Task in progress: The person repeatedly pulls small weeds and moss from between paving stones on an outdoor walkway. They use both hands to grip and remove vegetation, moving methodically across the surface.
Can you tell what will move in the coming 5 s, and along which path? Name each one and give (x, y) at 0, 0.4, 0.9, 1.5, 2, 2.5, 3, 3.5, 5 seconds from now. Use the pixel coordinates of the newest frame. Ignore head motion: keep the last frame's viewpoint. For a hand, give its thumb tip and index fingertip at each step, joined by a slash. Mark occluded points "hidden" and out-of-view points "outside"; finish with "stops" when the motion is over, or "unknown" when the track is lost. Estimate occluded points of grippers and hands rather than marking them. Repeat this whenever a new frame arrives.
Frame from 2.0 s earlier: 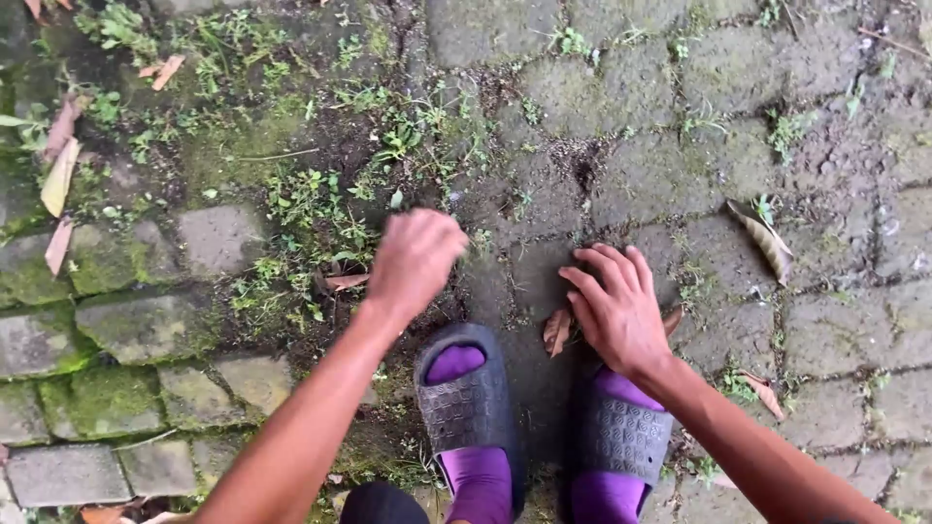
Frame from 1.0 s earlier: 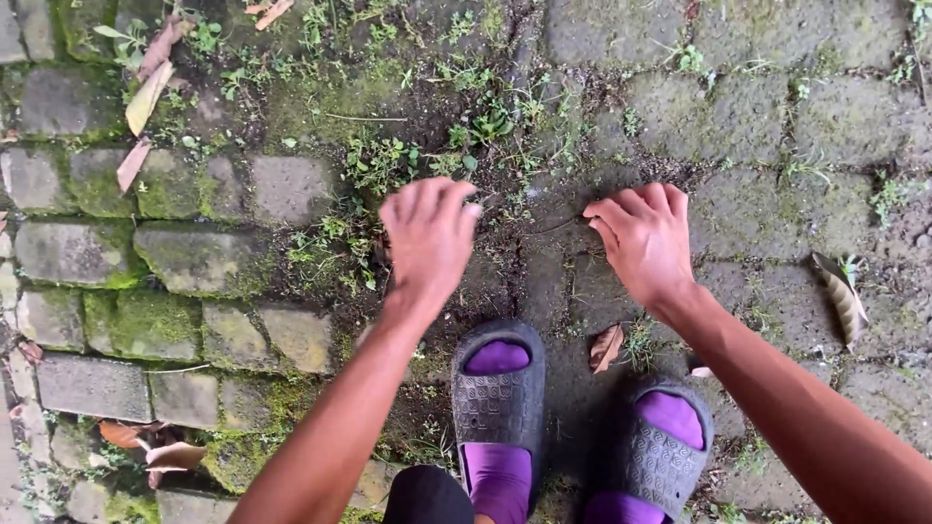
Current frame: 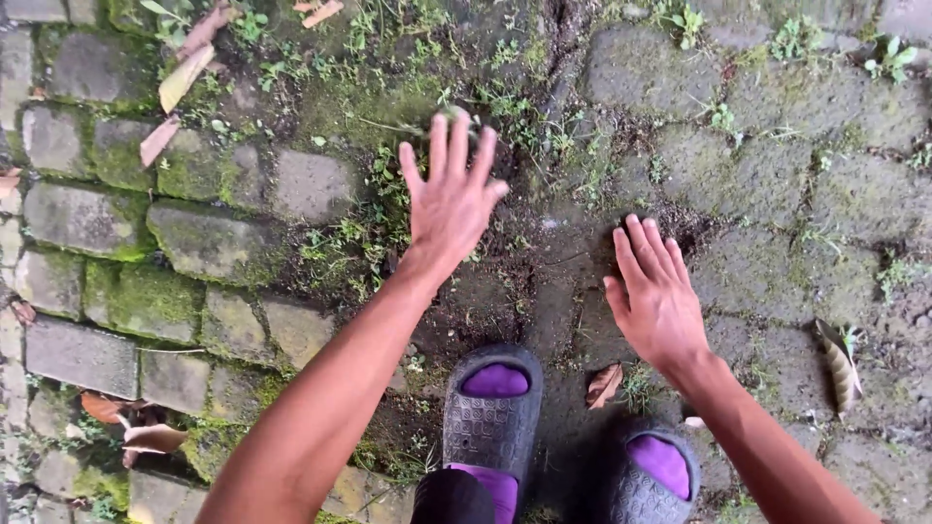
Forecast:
left hand: (504, 183)/(487, 135) (607, 250)/(637, 191) (555, 184)/(579, 158) (532, 293)/(552, 280) (526, 310)/(546, 291) (525, 251)/(526, 241) (489, 226)/(489, 229) (577, 273)/(585, 262) (640, 372)/(659, 384)
right hand: (608, 282)/(614, 232) (621, 258)/(613, 233) (623, 255)/(612, 231) (626, 256)/(614, 232) (615, 310)/(600, 284) (618, 323)/(607, 292) (618, 250)/(619, 240) (600, 280)/(597, 278) (720, 418)/(723, 407)

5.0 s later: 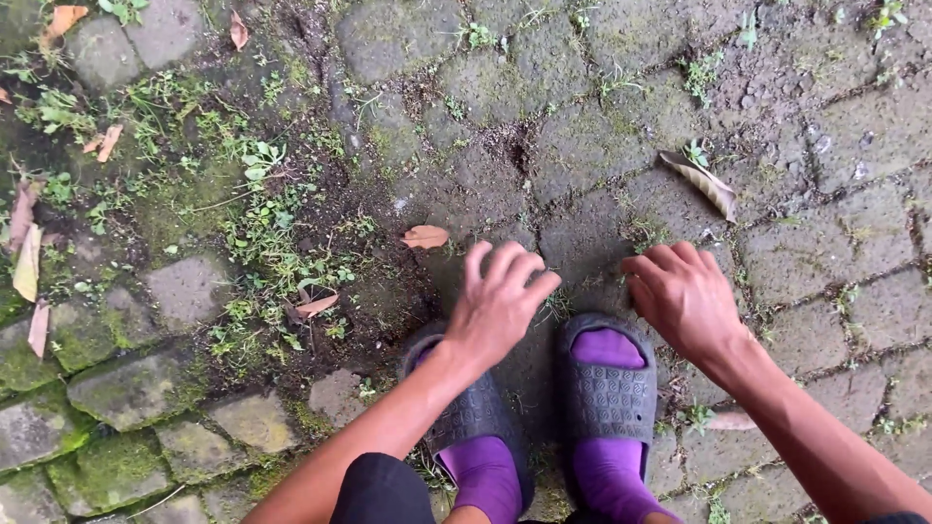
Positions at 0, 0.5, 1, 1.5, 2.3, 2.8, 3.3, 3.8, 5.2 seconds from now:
thin grass tuft: (556, 303) (556, 303) (513, 285) (468, 266) (462, 244) stops
left hand: (531, 286)/(551, 287) (548, 280)/(547, 286) (527, 292)/(521, 282) (468, 284)/(466, 262) (452, 270)/(448, 272) (563, 253)/(570, 241) (651, 242)/(648, 240) (615, 214)/(610, 206) (626, 238)/(633, 219)
right hand: (633, 284)/(631, 273) (598, 290)/(595, 284) (549, 321)/(554, 306) (553, 296)/(561, 291) (631, 236)/(626, 207) (650, 315)/(674, 299) (735, 316)/(752, 284) (639, 262)/(645, 251) (666, 191)/(667, 194)

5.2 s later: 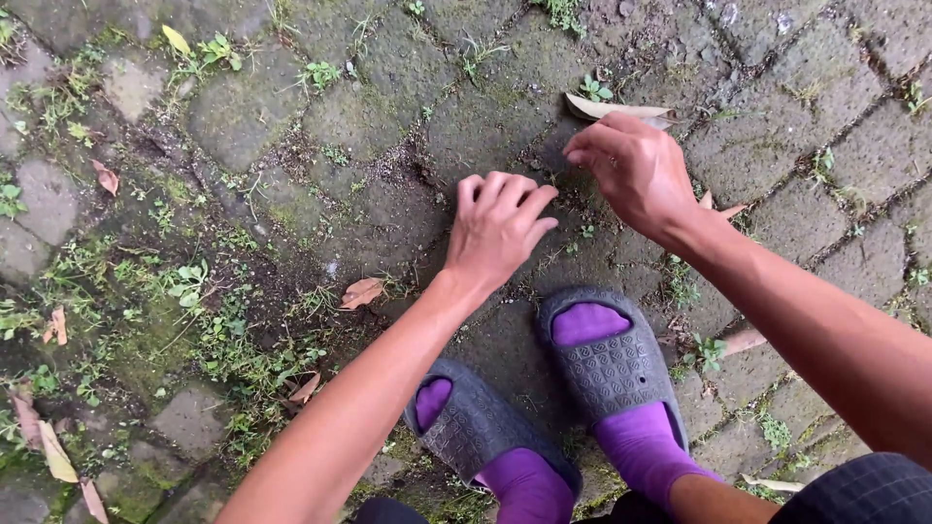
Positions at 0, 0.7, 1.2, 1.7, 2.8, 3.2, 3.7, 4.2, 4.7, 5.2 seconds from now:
left hand: (552, 219)/(550, 197) (575, 223)/(567, 215) (574, 233)/(563, 234) (547, 271)/(553, 250) (505, 295)/(482, 293) (531, 225)/(544, 194) (528, 236)/(519, 233) (381, 313)/(389, 302) (362, 279)/(381, 266) (231, 290)/(252, 274)
right hand: (571, 155)/(576, 155) (587, 198)/(598, 197) (592, 255)/(595, 227) (581, 227)/(597, 222) (554, 274)/(558, 242) (532, 270)/(550, 266) (573, 201)/(568, 190) (418, 305)/(411, 270) (490, 196)/(490, 178) (473, 82)/(476, 48)

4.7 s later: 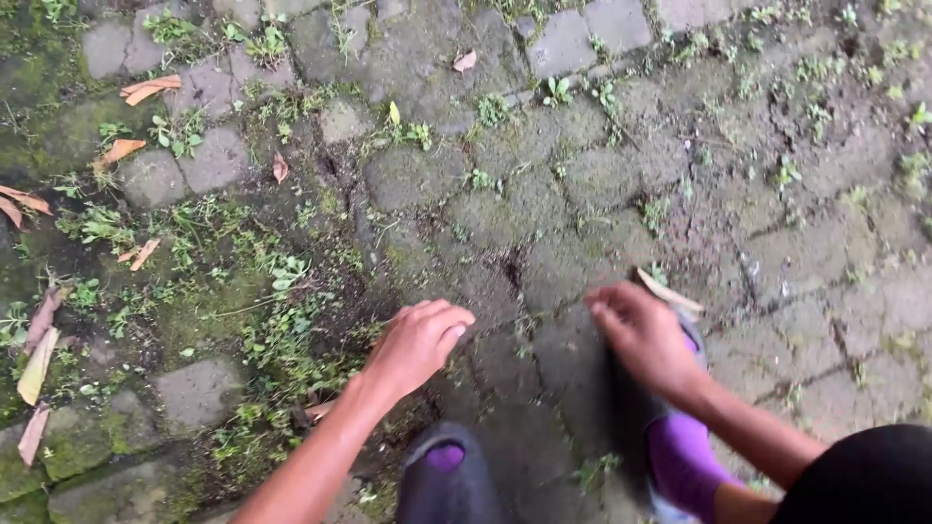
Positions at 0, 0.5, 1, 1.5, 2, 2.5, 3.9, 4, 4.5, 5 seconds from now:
left hand: (458, 328)/(473, 325) (423, 294)/(428, 290) (452, 271)/(458, 269) (532, 312)/(538, 311) (492, 189)/(468, 162) (484, 204)/(480, 206) (442, 260)/(443, 248) (453, 237)/(437, 219) (433, 219)/(433, 212) (422, 203)/(421, 214)
right hand: (591, 310)/(589, 298) (581, 230)/(593, 211) (568, 245)/(574, 243) (557, 258)/(549, 253) (547, 273)/(527, 261) (522, 183)/(526, 152) (509, 318)/(482, 306) (512, 313)/(490, 306) (541, 251)/(521, 237) (603, 238)/(588, 217)

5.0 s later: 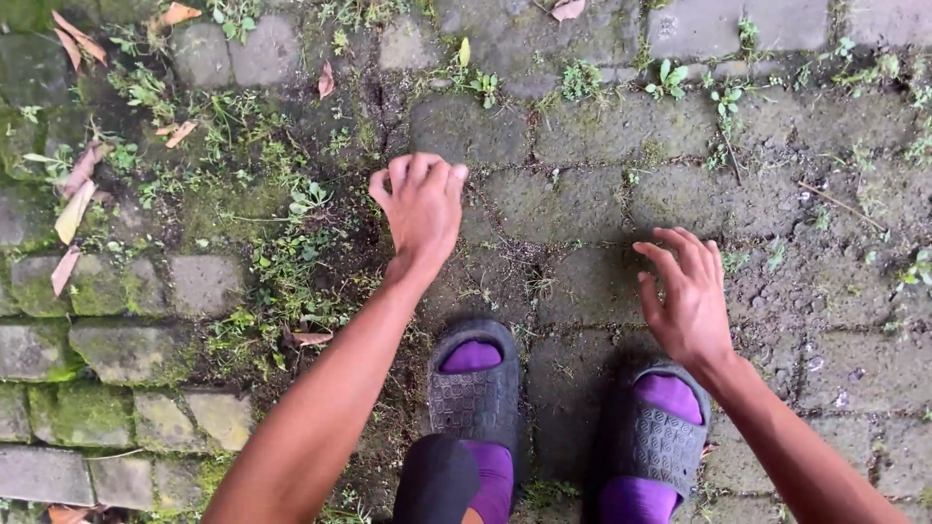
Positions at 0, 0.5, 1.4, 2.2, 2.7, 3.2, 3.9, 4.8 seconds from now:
bushy fine-leaved weed clump: (580, 80) (580, 80) (580, 80) (580, 80) (580, 80) (580, 80) (580, 80) (550, 114)
left hand: (458, 171)/(455, 182) (476, 208)/(468, 213) (731, 271)/(741, 255) (608, 251)/(609, 248) (608, 269)/(634, 258) (500, 280)/(508, 286) (441, 173)/(459, 165) (433, 121)/(445, 109)
right hand: (645, 278)/(638, 248) (723, 270)/(735, 242) (746, 262)/(751, 270) (710, 261)/(731, 238) (677, 274)/(680, 273) (620, 272)/(614, 264) (529, 201)/(525, 191) (557, 122)/(558, 97)

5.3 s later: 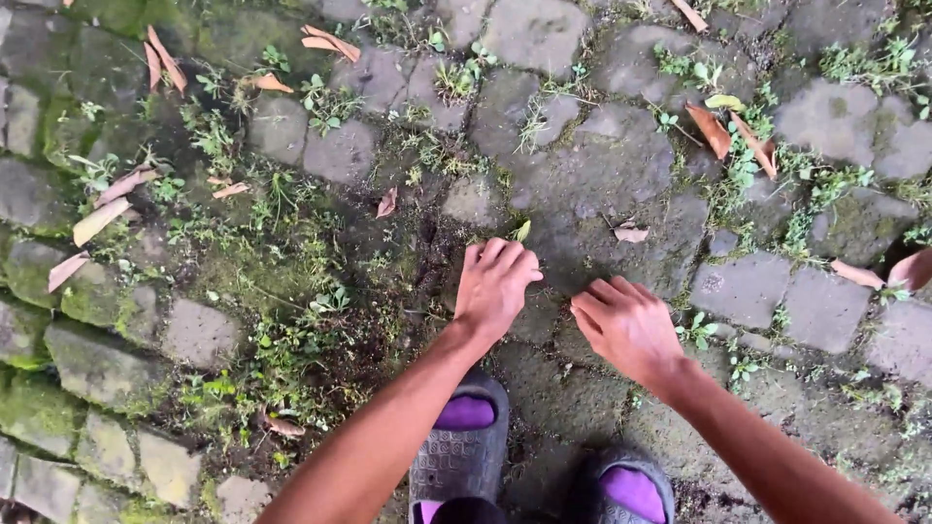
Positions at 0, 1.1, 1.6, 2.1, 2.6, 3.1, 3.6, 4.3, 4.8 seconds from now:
bushy fine-leaved weed clump: hidden (611, 288) (613, 293) (614, 296) (618, 318) (584, 330) (549, 342) hidden hidden
left hand: (544, 274)/(528, 273) (474, 237)/(476, 221) (460, 231)/(448, 239) (451, 227)/(450, 224) (492, 226)/(489, 225) (599, 308)/(611, 294) (591, 260)/(583, 262) (603, 300)/(601, 303) (685, 324)/(699, 293)
right hand: (581, 305)/(589, 319) (617, 300)/(621, 283) (611, 299)/(619, 288) (621, 295)/(634, 293) (628, 325)/(638, 323) (621, 337)/(607, 319) (622, 333)/(647, 304) (608, 337)/(610, 344) (680, 362)/(686, 346)

